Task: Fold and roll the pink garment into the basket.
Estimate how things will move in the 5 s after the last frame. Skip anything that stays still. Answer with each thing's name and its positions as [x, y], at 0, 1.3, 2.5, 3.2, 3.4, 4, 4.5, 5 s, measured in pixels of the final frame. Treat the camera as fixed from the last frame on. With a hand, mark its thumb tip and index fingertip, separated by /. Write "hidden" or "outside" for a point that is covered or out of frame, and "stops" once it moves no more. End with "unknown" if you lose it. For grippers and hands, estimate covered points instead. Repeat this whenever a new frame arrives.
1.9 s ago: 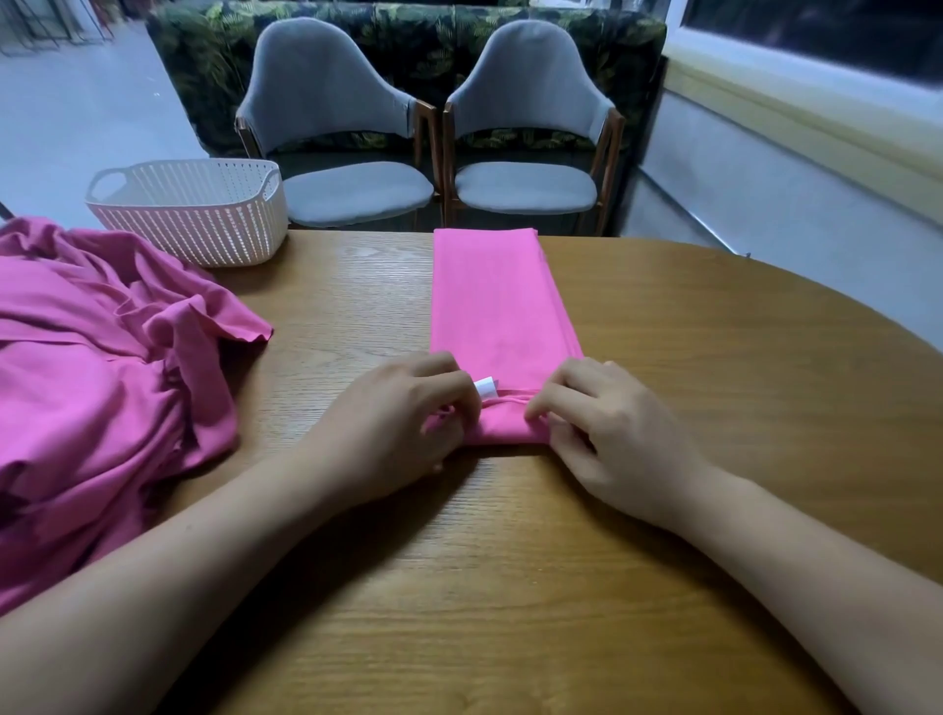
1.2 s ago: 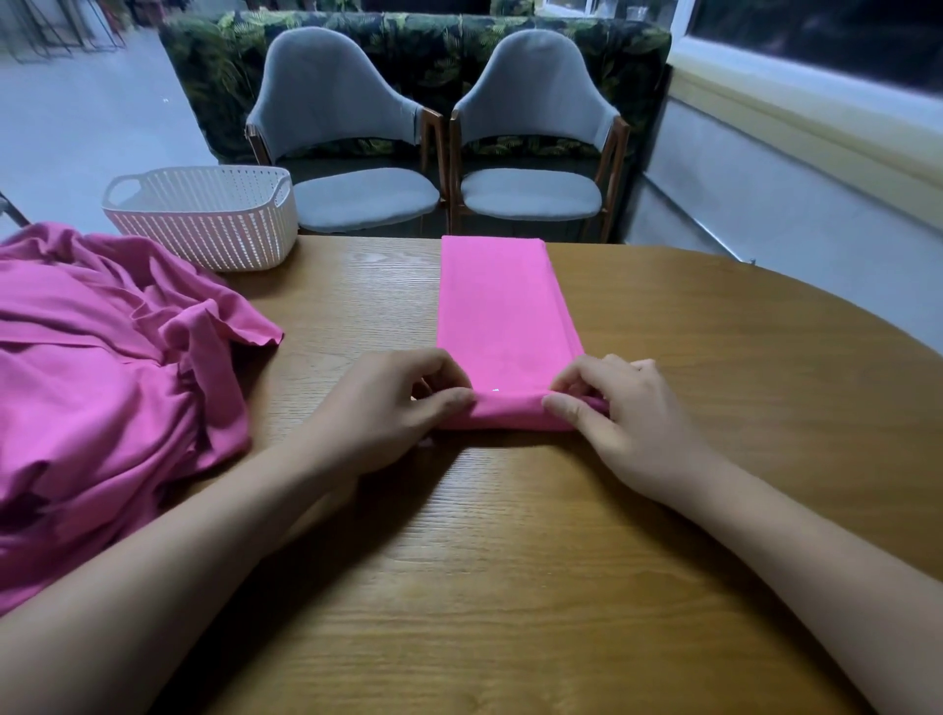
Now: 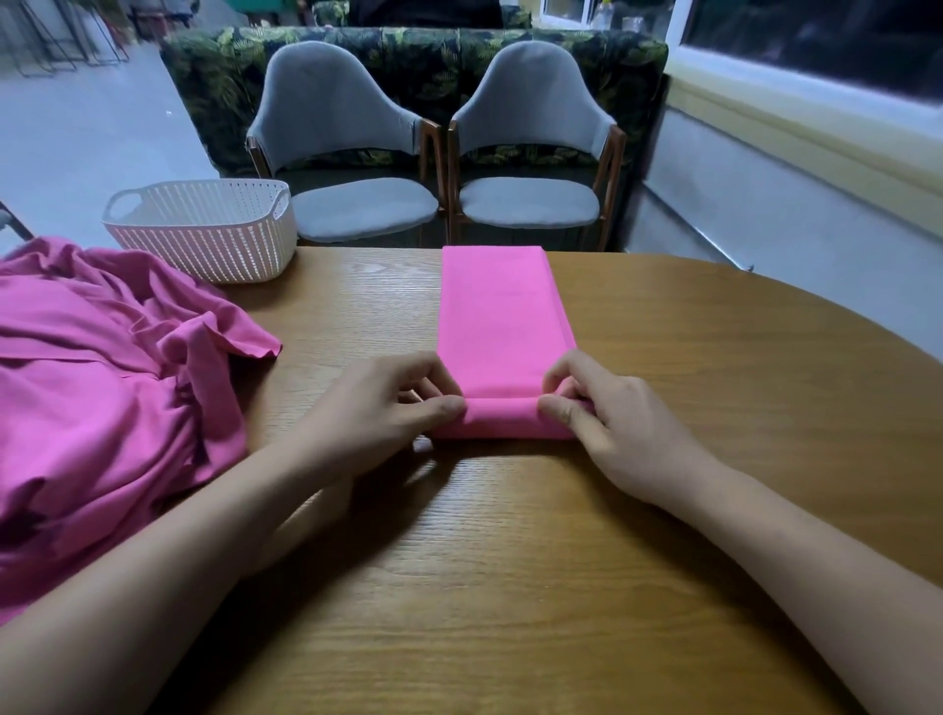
pink garment with strap loop: [502, 346] [512, 346] [513, 321] [507, 305] [506, 304] [511, 347] [508, 342] [506, 327]
left hand: [463, 408]/[456, 405] [468, 400]/[460, 398] [476, 360]/[478, 355] [482, 357]/[477, 331] [482, 351]/[477, 329] [485, 409]/[478, 395] [485, 422]/[484, 387] [485, 360]/[477, 360]
right hand: [545, 403]/[552, 399] [545, 403]/[546, 397] [523, 388]/[522, 369] [502, 360]/[517, 337] [505, 362]/[520, 340] [513, 418]/[521, 397] [513, 385]/[521, 386] [500, 396]/[510, 366]

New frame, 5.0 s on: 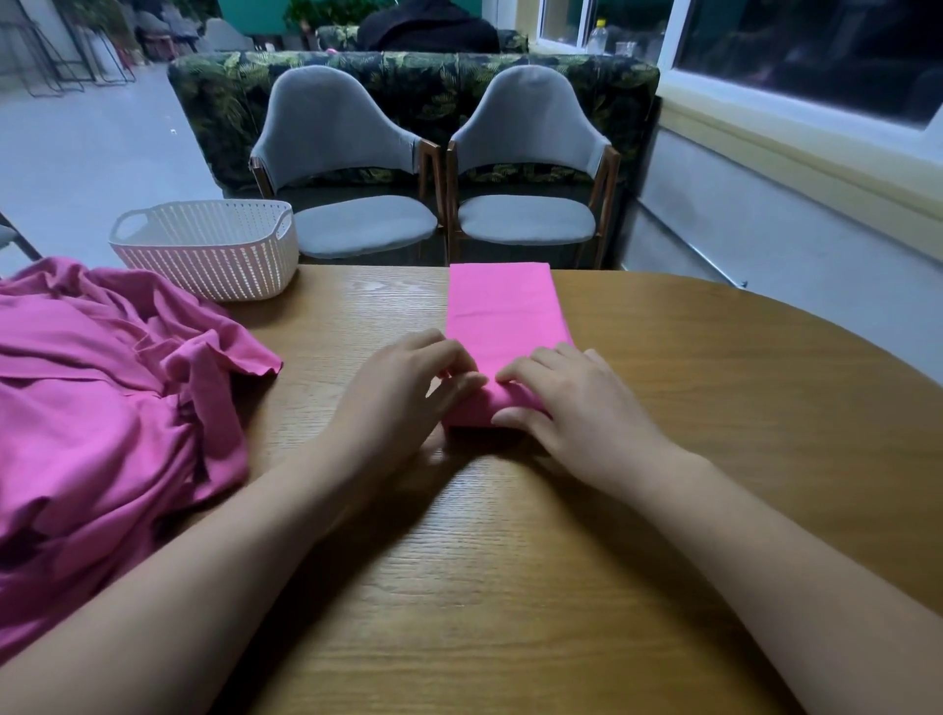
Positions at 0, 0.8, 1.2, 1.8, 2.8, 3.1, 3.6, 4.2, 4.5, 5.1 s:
pink garment with strap loop: [502, 345] [501, 325] [505, 328] [510, 349] [512, 325] [507, 340] [504, 356] [505, 346] [507, 361] [506, 359]
left hand: [482, 378]/[474, 377] [473, 401]/[473, 343] [476, 400]/[478, 351] [480, 450]/[476, 391] [478, 379]/[480, 343] [477, 366]/[479, 363] [487, 448]/[479, 375] [487, 384]/[478, 357] [492, 375]/[472, 392] [491, 371]/[485, 353]
right hand: [497, 413]/[506, 383] [507, 380]/[506, 346] [497, 390]/[507, 355] [504, 395]/[515, 393] [509, 372]/[517, 343] [496, 404]/[515, 364] [514, 377]/[514, 372] [509, 374]/[523, 362] [516, 364]/[542, 389] [513, 394]/[525, 359]

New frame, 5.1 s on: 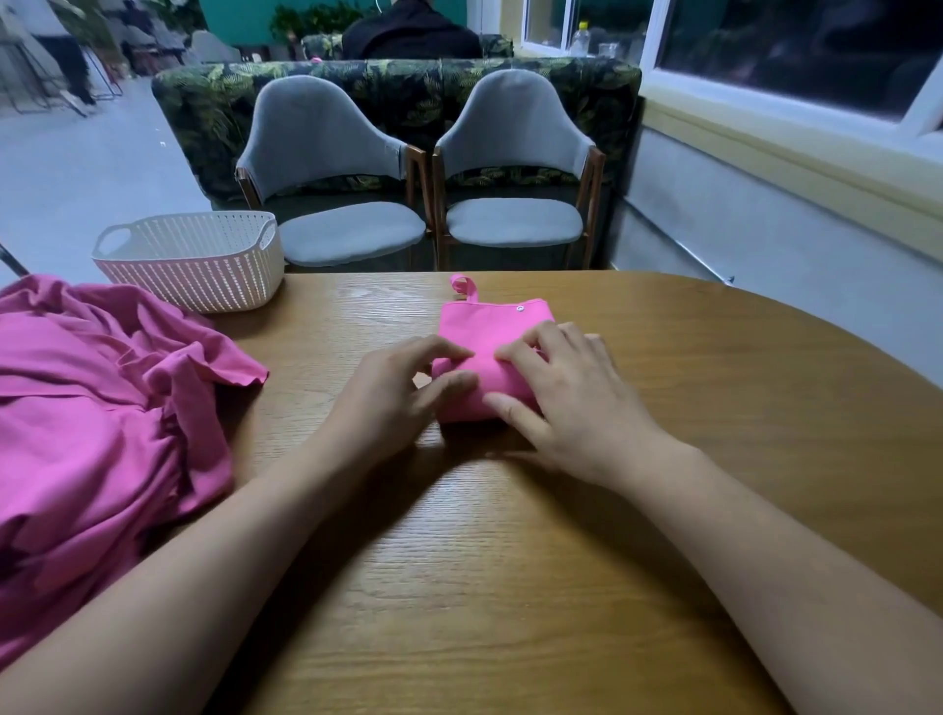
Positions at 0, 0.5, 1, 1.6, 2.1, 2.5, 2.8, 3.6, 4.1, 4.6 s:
pink garment with strap loop: [488, 361] [491, 364] [489, 377] [489, 389] [491, 407] [493, 404] [491, 411] [496, 401] [526, 363] [559, 374]
left hand: [473, 374]/[467, 356] [481, 413]/[466, 357] [472, 370]/[461, 389] [483, 406]/[472, 377] [488, 435]/[474, 377] [481, 395]/[476, 374] [492, 449]/[480, 373] [489, 393]/[468, 397] [439, 307]/[467, 328] [496, 404]/[484, 387]
right hand: [495, 396]/[508, 361] [493, 378]/[510, 365] [495, 376]/[520, 376] [507, 361]/[522, 379] [498, 359]/[513, 367] [508, 365]/[533, 383] [506, 358]/[534, 389] [502, 441]/[503, 360] [506, 406]/[536, 350] [523, 396]/[549, 351]

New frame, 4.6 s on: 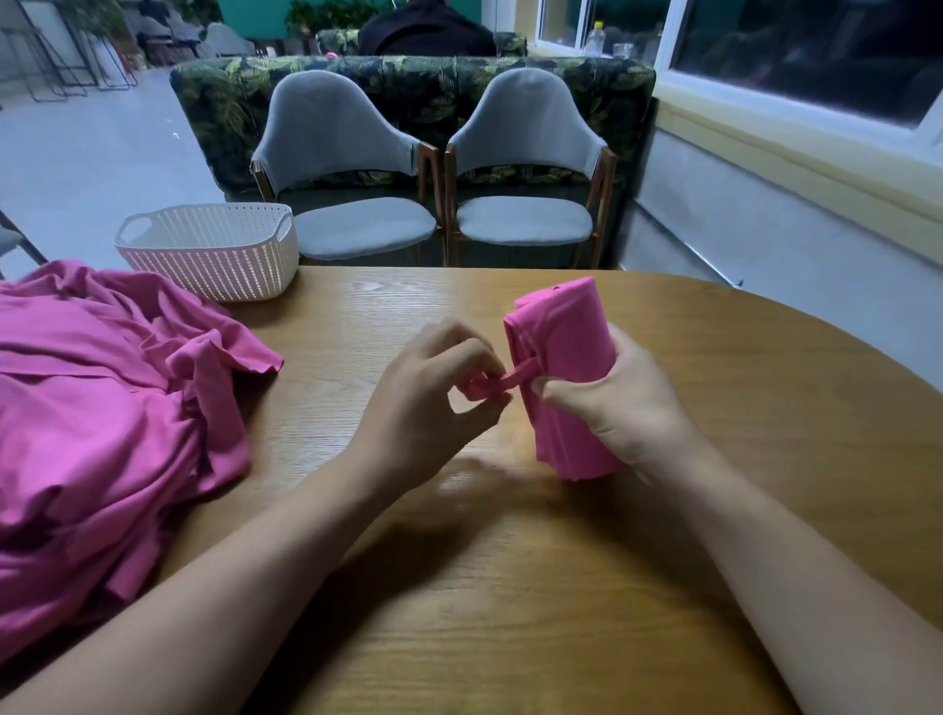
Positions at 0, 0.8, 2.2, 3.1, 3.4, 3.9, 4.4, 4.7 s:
pink garment with strap loop: [567, 369] [584, 363] [556, 351] [497, 438] [488, 444] [483, 450] [478, 448] [470, 456]
left hand: [506, 396]/[495, 379] [497, 397]/[496, 366] [497, 358]/[500, 347] [487, 381]/[480, 371] [467, 384]/[459, 380] [466, 403]/[462, 403] [488, 389]/[477, 379] [452, 415]/[463, 402]
right hand: [532, 389]/[558, 346] [543, 369]/[574, 335] [529, 390]/[575, 326] [523, 479]/[513, 410] [526, 486]/[511, 423] [516, 492]/[496, 420] [514, 488]/[510, 437] [504, 492]/[496, 419]

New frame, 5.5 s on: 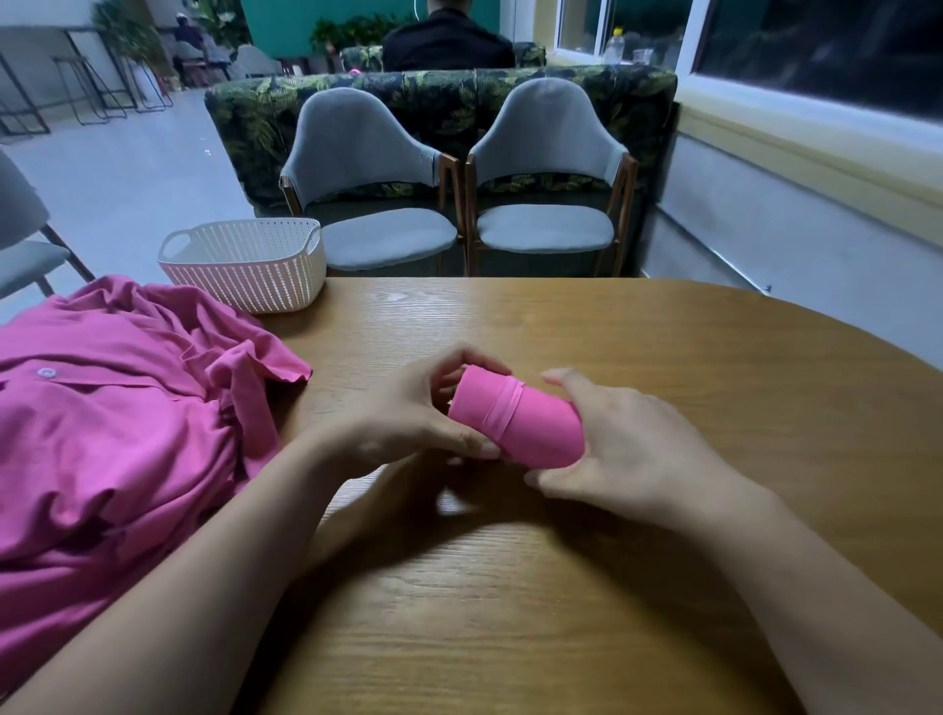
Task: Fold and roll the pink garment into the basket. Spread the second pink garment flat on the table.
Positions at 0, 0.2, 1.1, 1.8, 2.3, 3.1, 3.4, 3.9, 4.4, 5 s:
pink garment with strap loop: [522, 420] [513, 409] [319, 227] [273, 258] [287, 258] [237, 247] stops
large pink garment: [211, 372] [211, 372] [211, 372] [211, 372] [211, 372] [211, 372] [223, 382] [235, 352] [268, 318] [361, 395]
left hand: [487, 461]/[502, 384] [461, 449]/[480, 366] [262, 247]/[273, 196] [224, 271]/[234, 236] [285, 282]/[276, 215] [156, 286]/[152, 246] [173, 368]/[176, 332] [212, 338]/[214, 294] [133, 413]/[140, 352] [67, 290]/[109, 285]
right hand: [531, 479]/[538, 373] [553, 474]/[548, 395] [326, 261]/[334, 187] [304, 264]/[306, 257] [302, 266]/[313, 258] [233, 311]/[271, 321] [217, 382]/[252, 369] [270, 276]/[305, 302] [394, 128]/[422, 178] [443, 224]/[459, 246]

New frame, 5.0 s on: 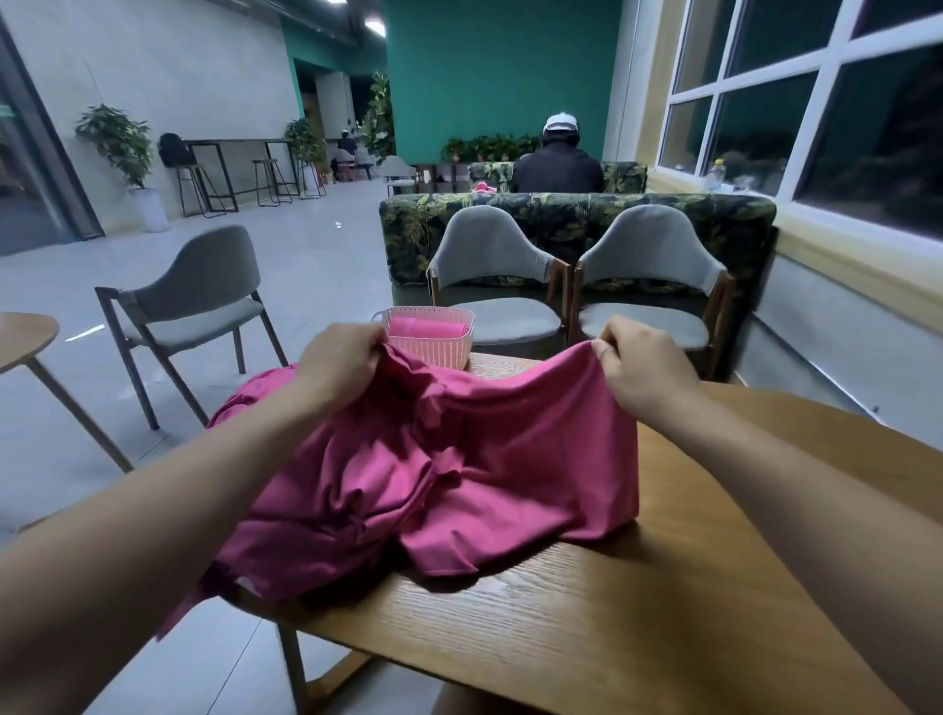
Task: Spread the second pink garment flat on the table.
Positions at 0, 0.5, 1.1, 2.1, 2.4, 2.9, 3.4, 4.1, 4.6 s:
large pink garment: [516, 442] [477, 468] [483, 435] [542, 442] [539, 458] [533, 447] [580, 429] [628, 485] [595, 487]
left hand: [371, 352]/[384, 350] [363, 340]/[374, 337] [398, 475]/[409, 407] [414, 472]/[417, 408] [425, 472]/[427, 395] [417, 460]/[404, 409] [407, 450]/[389, 402] [405, 452]/[396, 408] [424, 450]/[422, 415]
right hand: [599, 338]/[607, 352] [508, 475]/[526, 418] [535, 389]/[519, 381] [564, 444]/[576, 373] [489, 485]/[497, 382] [534, 442]/[523, 435] [652, 414]/[642, 408] [751, 485]/[754, 457] [608, 494]/[602, 452]

